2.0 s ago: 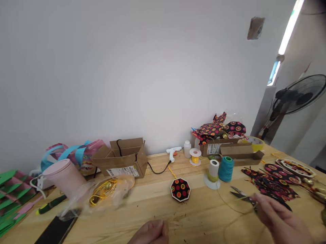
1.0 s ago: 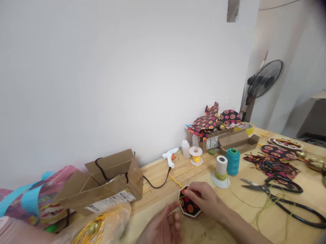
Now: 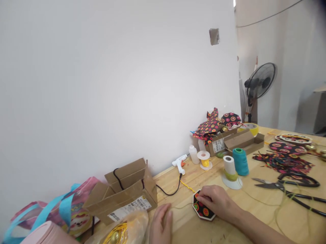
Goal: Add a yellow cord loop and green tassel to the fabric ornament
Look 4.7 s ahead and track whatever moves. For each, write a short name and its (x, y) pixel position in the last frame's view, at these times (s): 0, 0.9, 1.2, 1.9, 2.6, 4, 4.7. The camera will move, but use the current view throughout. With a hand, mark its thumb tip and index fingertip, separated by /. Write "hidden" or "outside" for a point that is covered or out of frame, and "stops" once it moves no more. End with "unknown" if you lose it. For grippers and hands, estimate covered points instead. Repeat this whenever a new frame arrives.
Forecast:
olive green thread: (182, 207) (185, 201) (173, 202) (187, 203) (181, 190) (182, 201) (194, 200)
right hand: (198, 195)/(200, 202) (183, 190)/(184, 194) (183, 201)/(184, 205) (188, 193)/(189, 198) (187, 191)/(188, 199) (186, 216)/(182, 213) (194, 181)/(190, 179)

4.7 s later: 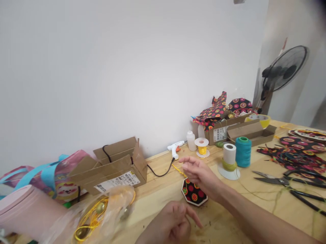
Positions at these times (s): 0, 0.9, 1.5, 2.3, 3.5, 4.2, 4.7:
olive green thread: (181, 184) (177, 205) (163, 209) (165, 196) (151, 199) (173, 216) (152, 203)
left hand: (183, 199)/(200, 219) (171, 206)/(219, 214) (157, 182)/(170, 172) (165, 179)/(175, 182) (138, 177)/(149, 166) (166, 184)/(195, 216) (138, 179)/(155, 171)
right hand: (184, 165)/(180, 163) (175, 170)/(171, 169) (174, 186)/(172, 189) (171, 197)/(172, 200) (171, 212)/(175, 218) (170, 192)/(172, 191) (168, 194)/(170, 196)

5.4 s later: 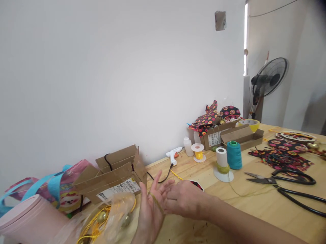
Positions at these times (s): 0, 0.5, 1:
olive green thread: (157, 203) (179, 214) (153, 195)
left hand: (146, 183)/(161, 171) (177, 201)/(200, 227) (144, 189)/(138, 206)

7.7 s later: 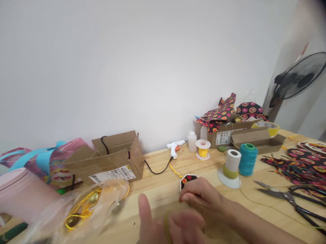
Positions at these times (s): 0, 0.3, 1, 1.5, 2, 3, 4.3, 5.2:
olive green thread: (167, 228) (149, 198) (186, 234) (161, 206) (161, 207) (159, 221) (167, 227) (182, 230)
left hand: (143, 189)/(182, 192) (128, 176)/(149, 161) (176, 195)/outside (155, 177)/(165, 169) (154, 177)/(167, 170) (146, 182)/(178, 175) (146, 183)/(184, 184) (171, 190)/(222, 232)
right hand: (181, 198)/(180, 204) (180, 224)/(184, 225) (180, 213)/(181, 210) (178, 204)/(176, 203) (172, 215)/(174, 219) (180, 218)/(169, 222) (181, 207)/(183, 214) (181, 207)/(180, 208)

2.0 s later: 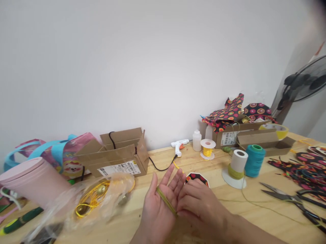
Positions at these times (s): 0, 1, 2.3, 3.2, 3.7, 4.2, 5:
olive green thread: (167, 201) (166, 213) (173, 220) (188, 224) (162, 202) (164, 201) (72, 161)
white spool of olive green thread: (237, 167) (237, 167) (237, 167) (237, 167) (237, 167) (245, 177) (233, 158)
left hand: (160, 173)/(173, 167) (153, 177)/(185, 171) (153, 177)/(191, 180) (177, 186)/(228, 228) (139, 175)/(168, 159) (160, 174)/(167, 168) unknown
right hand: (178, 209)/(180, 213) (186, 212)/(175, 215) (186, 203)/(188, 210) (187, 202)/(186, 203) (184, 208)/(181, 211) (189, 194)/(194, 197) unknown

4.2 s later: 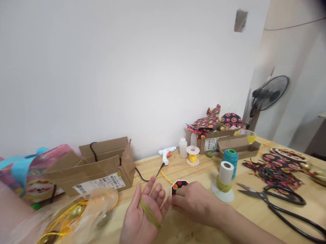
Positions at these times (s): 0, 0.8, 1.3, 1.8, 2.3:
olive green thread: (149, 213) (50, 180) (222, 211) (144, 209) (144, 209)
white spool of olive green thread: (224, 180) (214, 163) stops
right hand: (175, 203)/(180, 205) (260, 25)/(234, 48) (222, 196)/(219, 198) (151, 206)/(141, 211) (154, 229)/(163, 230)

